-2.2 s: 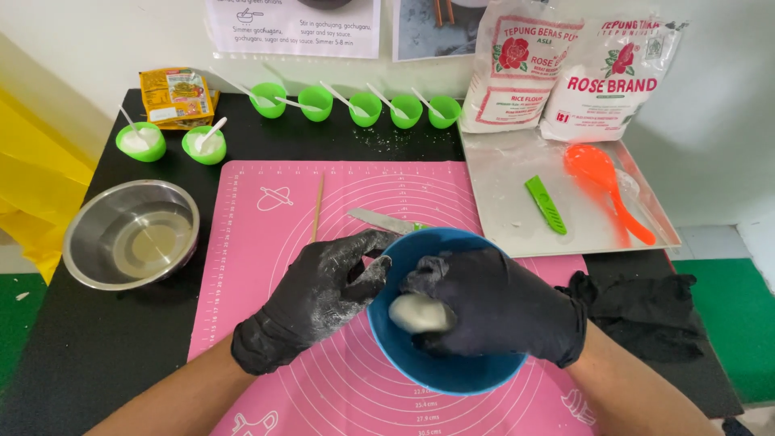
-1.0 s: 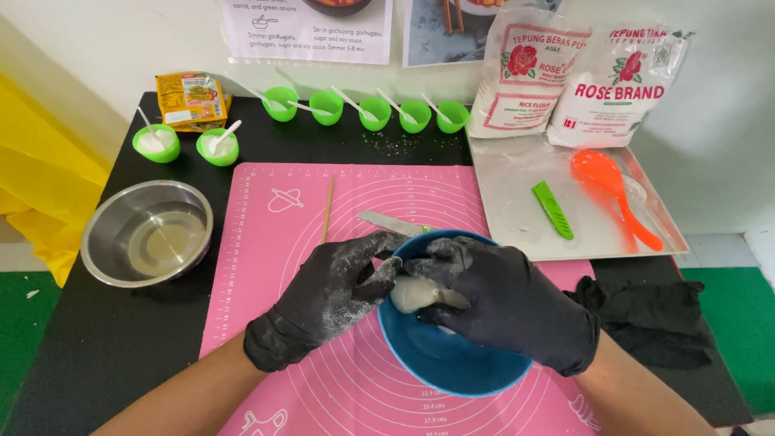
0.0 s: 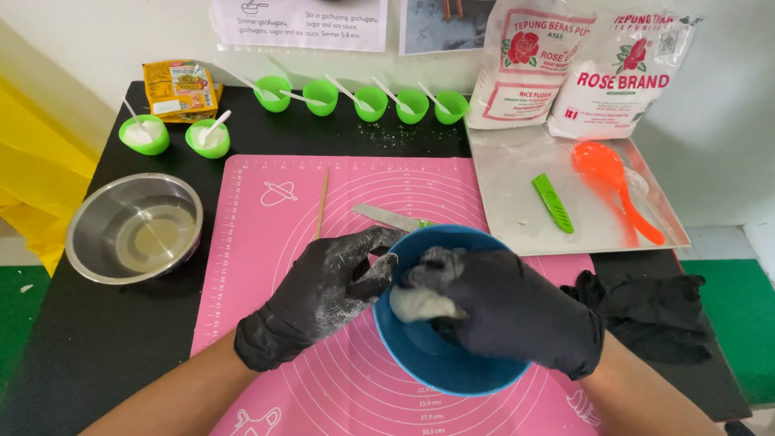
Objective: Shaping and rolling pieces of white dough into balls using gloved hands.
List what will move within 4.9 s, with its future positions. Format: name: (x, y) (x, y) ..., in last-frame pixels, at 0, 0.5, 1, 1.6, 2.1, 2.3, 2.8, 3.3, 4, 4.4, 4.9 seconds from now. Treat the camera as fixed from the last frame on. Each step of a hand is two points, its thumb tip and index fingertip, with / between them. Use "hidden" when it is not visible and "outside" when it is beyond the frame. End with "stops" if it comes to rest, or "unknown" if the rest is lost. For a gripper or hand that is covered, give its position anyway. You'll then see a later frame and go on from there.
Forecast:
white dough ball: (421, 304) (426, 295) (430, 321) (421, 283) (420, 299) (421, 301) (424, 300) (426, 302) (425, 299) (429, 309) (430, 332)
right hand: (429, 315)/(403, 274) (430, 312)/(409, 272) (441, 324)/(410, 316) (424, 308)/(405, 257) (426, 316)/(403, 264) (422, 295)/(407, 268) (421, 322)/(401, 269) (428, 319)/(421, 286) (419, 319)/(401, 269) (427, 330)/(398, 277) (432, 331)/(405, 314)

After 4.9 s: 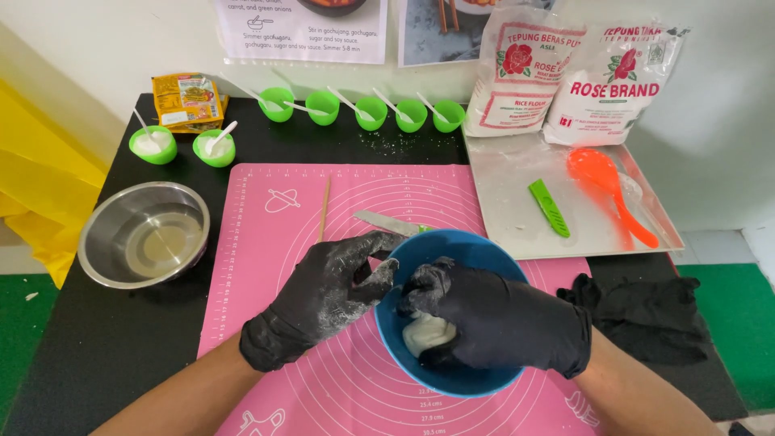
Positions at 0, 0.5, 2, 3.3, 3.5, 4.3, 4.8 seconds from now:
white dough ball: (429, 332) (414, 302) (410, 327) (426, 301) (413, 302) (431, 337) (419, 310)
right hand: (430, 331)/(404, 315) (404, 317)/(387, 273) (412, 328)/(391, 322) (415, 312)/(401, 286) (405, 311)/(389, 283) (434, 341)/(395, 332) (407, 285)/(432, 312)

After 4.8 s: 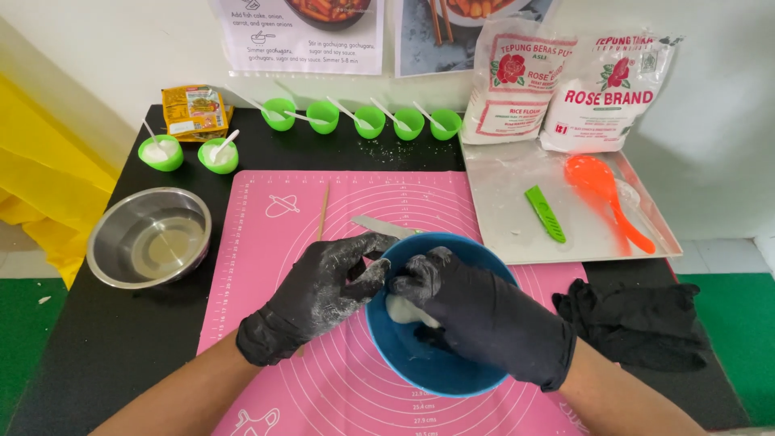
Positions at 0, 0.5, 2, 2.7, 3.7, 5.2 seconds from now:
left hand: (385, 265)/(402, 254) (388, 268)/(389, 267) stops
right hand: (400, 286)/(424, 314) (404, 313)/(402, 259) (420, 291)/(397, 278) (410, 297)/(393, 277) (407, 307)/(401, 297) (419, 320)/(396, 282)

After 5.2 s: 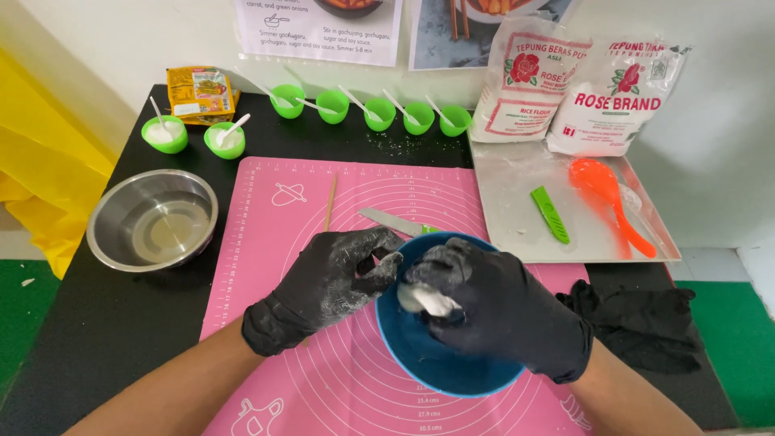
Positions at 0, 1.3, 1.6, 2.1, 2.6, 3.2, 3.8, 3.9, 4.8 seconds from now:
white dough ball: (426, 299) (422, 301) (426, 306) (420, 307) (432, 295) (427, 312) (427, 309) (429, 310) (417, 313)
left hand: (400, 267)/(404, 257) (400, 263)/(407, 251) (399, 271)/(405, 247) (396, 263)/(405, 251) (395, 267)/(404, 248) (397, 265)/(405, 257) (397, 260)/(408, 254) (400, 264)/(411, 250) (399, 263)/(416, 232)
right hand: (427, 316)/(406, 277) (413, 290)/(420, 299) (415, 298)/(405, 260) (416, 307)/(403, 289) (428, 319)/(407, 256) (424, 320)/(402, 291) (421, 316)/(405, 280) (424, 298)/(404, 286) (420, 327)/(393, 314)

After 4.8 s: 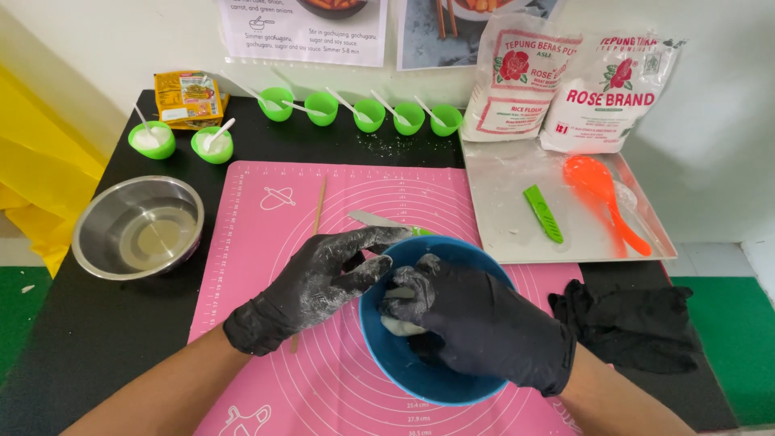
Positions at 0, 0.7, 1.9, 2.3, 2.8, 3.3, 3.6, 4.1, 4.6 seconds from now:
white dough ball: (404, 317) (409, 301) (412, 324) (415, 310) (416, 317) (415, 328) (415, 341) (416, 326) (418, 309)
right hand: (408, 331)/(381, 319) (409, 314)/(383, 296) (411, 346)/(389, 294) (413, 294)/(401, 271) (419, 346)/(392, 284) (419, 335)/(391, 317) (426, 346)/(392, 335) (428, 341)/(401, 316) (407, 318)/(405, 302)

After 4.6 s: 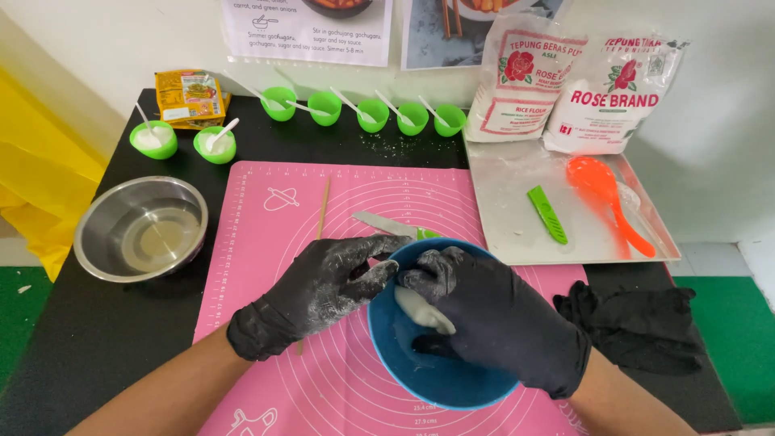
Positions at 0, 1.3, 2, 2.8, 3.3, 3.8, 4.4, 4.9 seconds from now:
white dough ball: (423, 310) (426, 288) (419, 339) (421, 335) (421, 339) (415, 333) (417, 327) (420, 314)
right hand: (412, 320)/(410, 303) (425, 314)/(407, 254) (398, 296)/(379, 302) (421, 335)/(388, 300) (418, 347)/(400, 342) (415, 339)/(385, 313) (411, 333)/(393, 323) (406, 329)/(393, 288)

